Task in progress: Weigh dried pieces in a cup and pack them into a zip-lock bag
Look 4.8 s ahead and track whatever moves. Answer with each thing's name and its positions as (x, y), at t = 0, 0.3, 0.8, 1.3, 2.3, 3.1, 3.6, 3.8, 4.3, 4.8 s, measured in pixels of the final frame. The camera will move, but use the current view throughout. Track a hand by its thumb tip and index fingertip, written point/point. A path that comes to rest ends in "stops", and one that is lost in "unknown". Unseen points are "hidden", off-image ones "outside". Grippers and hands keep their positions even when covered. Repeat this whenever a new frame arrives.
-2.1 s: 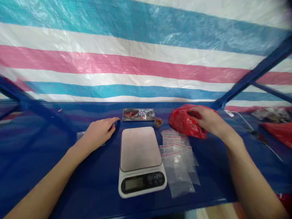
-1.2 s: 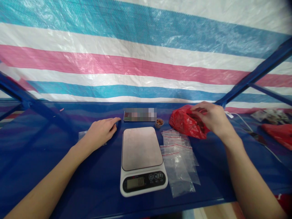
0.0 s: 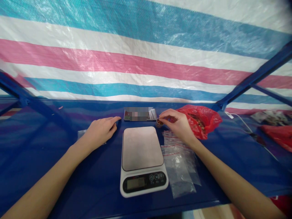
right hand: (160, 119)/(160, 119) (161, 119)/(159, 117) (161, 120)/(158, 121) (168, 117)/(161, 119) (196, 109)/(188, 109) (187, 118)/(179, 115) (187, 116)/(183, 119) (188, 112)/(184, 114) (188, 111)/(187, 112) (200, 102)/(200, 104)

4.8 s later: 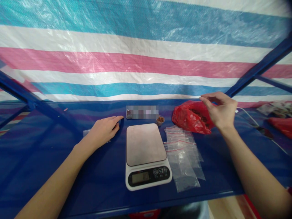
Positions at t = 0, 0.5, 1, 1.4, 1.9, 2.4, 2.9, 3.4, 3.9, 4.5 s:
right hand: (201, 97)/(201, 98) (162, 116)/(160, 118) (159, 118)/(156, 121) (159, 118)/(156, 121) (160, 118)/(156, 120) (163, 114)/(162, 111) (161, 115)/(160, 116) (161, 116)/(158, 115) (160, 120)/(154, 117) (164, 118)/(157, 116)

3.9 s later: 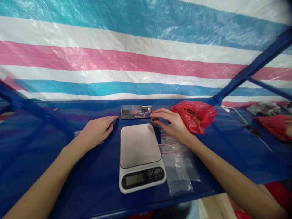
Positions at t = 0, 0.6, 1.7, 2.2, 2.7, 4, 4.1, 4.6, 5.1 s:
left hand: (113, 123)/(117, 117) (113, 123)/(117, 117) (112, 123)/(118, 117) (113, 123)/(118, 117) (112, 123)/(118, 117) (112, 124)/(118, 117) (112, 124)/(118, 117) (112, 124)/(118, 117) (113, 129)/(110, 121)
right hand: (155, 120)/(149, 117) (159, 118)/(152, 116) (176, 121)/(171, 124) (170, 202)/(178, 203) (164, 129)/(159, 118) (168, 111)/(166, 99) (169, 109)/(166, 102) (166, 118)/(160, 113) (170, 115)/(164, 111)

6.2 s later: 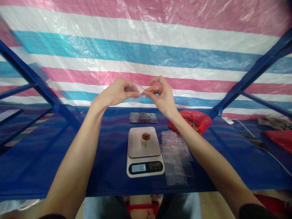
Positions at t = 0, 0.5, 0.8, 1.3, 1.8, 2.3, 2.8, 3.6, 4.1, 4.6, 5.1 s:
small clear plastic cup: (146, 139) (146, 139) (146, 139) (146, 139) (146, 139) (146, 139) (146, 138) (134, 125) (129, 125) (161, 106) (161, 122)
small clear zip-lock bag: (139, 89) (140, 95) (141, 96) (139, 97) (140, 101) (126, 111) (127, 127) (127, 127) (125, 127) (116, 122) (124, 123)
left hand: (143, 96)/(139, 95) (143, 100)/(138, 99) (144, 104)/(145, 104) (142, 101)/(144, 99) (141, 105)/(144, 104) (129, 114)/(131, 113) (130, 126)/(131, 127) (131, 129)/(131, 127) (131, 128)/(132, 124) (128, 115)/(126, 115) (131, 117)/(125, 118)
right hand: (142, 91)/(146, 83) (140, 97)/(143, 94) (143, 97)/(146, 99) (144, 102)/(137, 101) (147, 107)/(135, 107) (155, 103)/(148, 104) (146, 145)/(146, 135) (133, 130)/(133, 124) (131, 128)/(126, 123) (163, 103)/(161, 98) (161, 124)/(163, 126)

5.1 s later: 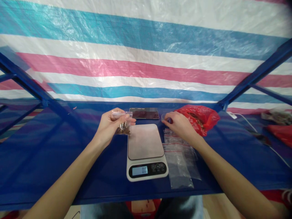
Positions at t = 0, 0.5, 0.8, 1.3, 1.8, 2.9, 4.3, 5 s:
small clear zip-lock bag: (122, 123) (150, 130) (150, 131) (152, 137) (154, 140) (151, 138) (111, 128) (113, 128)
left hand: (131, 114)/(124, 116) (156, 121)/(148, 117) (146, 119)/(144, 126) (150, 122)/(147, 130) (155, 127)/(149, 132) (153, 126)/(152, 129) (113, 115)/(115, 113) (116, 117)/(118, 117)
right hand: (163, 121)/(165, 123) (154, 118)/(156, 128) (158, 120)/(160, 129) (157, 123)/(161, 131) (152, 126)/(154, 132) (153, 129)/(153, 135) (194, 120)/(183, 120) (209, 137)/(209, 133)

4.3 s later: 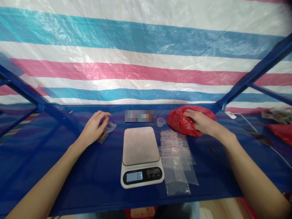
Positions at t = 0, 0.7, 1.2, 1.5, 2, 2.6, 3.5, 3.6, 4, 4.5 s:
red plastic bag of dried pieces: (189, 120) (189, 120) (189, 120) (192, 122) (191, 123) (191, 123) (182, 119) stops
left hand: (108, 118)/(111, 116) (110, 120)/(113, 120) (109, 121)/(112, 121) (110, 121)/(113, 121) (109, 120)/(112, 121) (108, 120)/(113, 121) (110, 121)/(115, 124) stops
right hand: (191, 122)/(180, 121) (206, 139)/(206, 135) (202, 124)/(200, 122) (205, 130)/(202, 134) (196, 124)/(186, 121) (185, 110)/(182, 113) (186, 112)/(182, 112) (189, 122)/(183, 120) (190, 124)/(180, 122) (187, 120)/(182, 122)

